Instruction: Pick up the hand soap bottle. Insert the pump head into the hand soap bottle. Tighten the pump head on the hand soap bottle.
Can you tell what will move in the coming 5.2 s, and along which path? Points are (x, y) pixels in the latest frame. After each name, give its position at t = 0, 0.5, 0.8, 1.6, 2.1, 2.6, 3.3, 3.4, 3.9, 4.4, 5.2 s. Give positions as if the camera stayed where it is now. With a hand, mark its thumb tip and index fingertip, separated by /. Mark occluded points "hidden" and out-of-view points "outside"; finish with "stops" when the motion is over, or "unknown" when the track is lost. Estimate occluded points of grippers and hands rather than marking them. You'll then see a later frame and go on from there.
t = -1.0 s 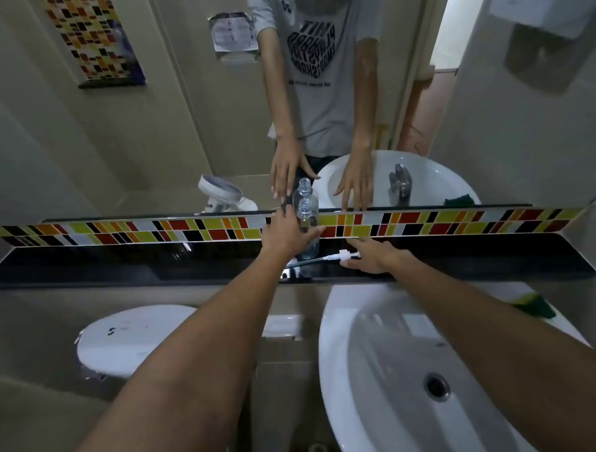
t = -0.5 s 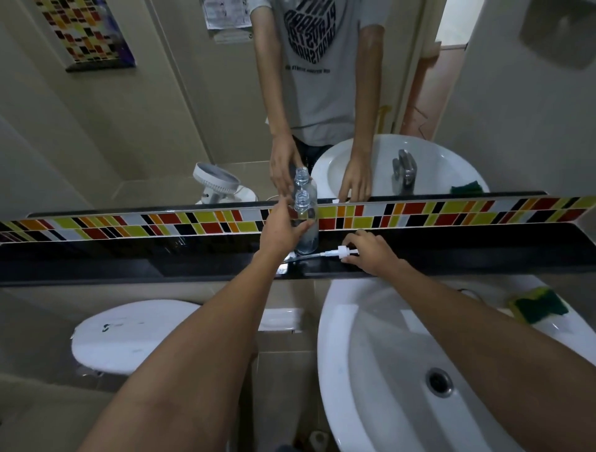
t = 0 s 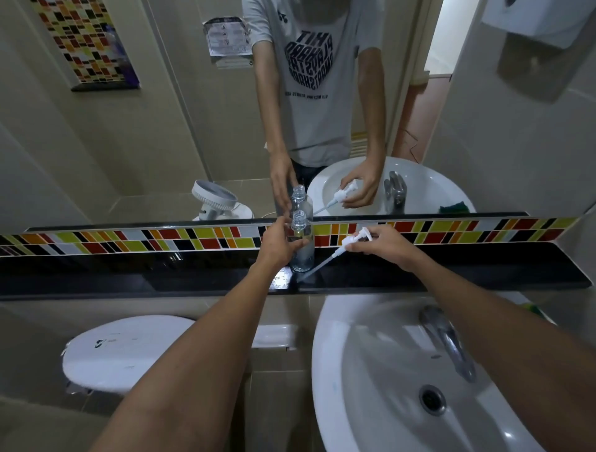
white pump head with tube: (351, 241) (347, 185) (337, 145) (306, 189) (300, 212) (301, 215) stops
right hand: (348, 248)/(350, 244) (342, 191)/(344, 184) (332, 153)/(336, 142) (303, 198)/(306, 188) (299, 221)/(301, 210) (297, 219)/(314, 220) (302, 230)/(300, 210) (303, 231)/(303, 213) (303, 227)/(305, 213) (304, 224)/(303, 211) (303, 225)/(303, 206)

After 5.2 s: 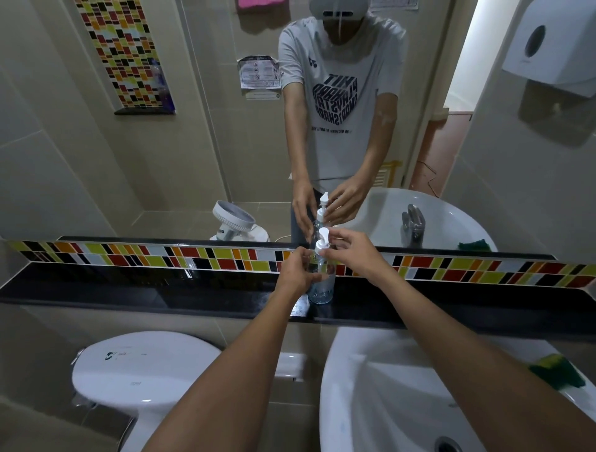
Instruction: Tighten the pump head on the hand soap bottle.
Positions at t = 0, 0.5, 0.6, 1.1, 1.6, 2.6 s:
right hand: (320, 254)/(321, 234) (327, 254)/(329, 238) (324, 256)/(326, 235) (318, 258)/(322, 242) (324, 229)/(324, 230) (327, 227)/(320, 230)

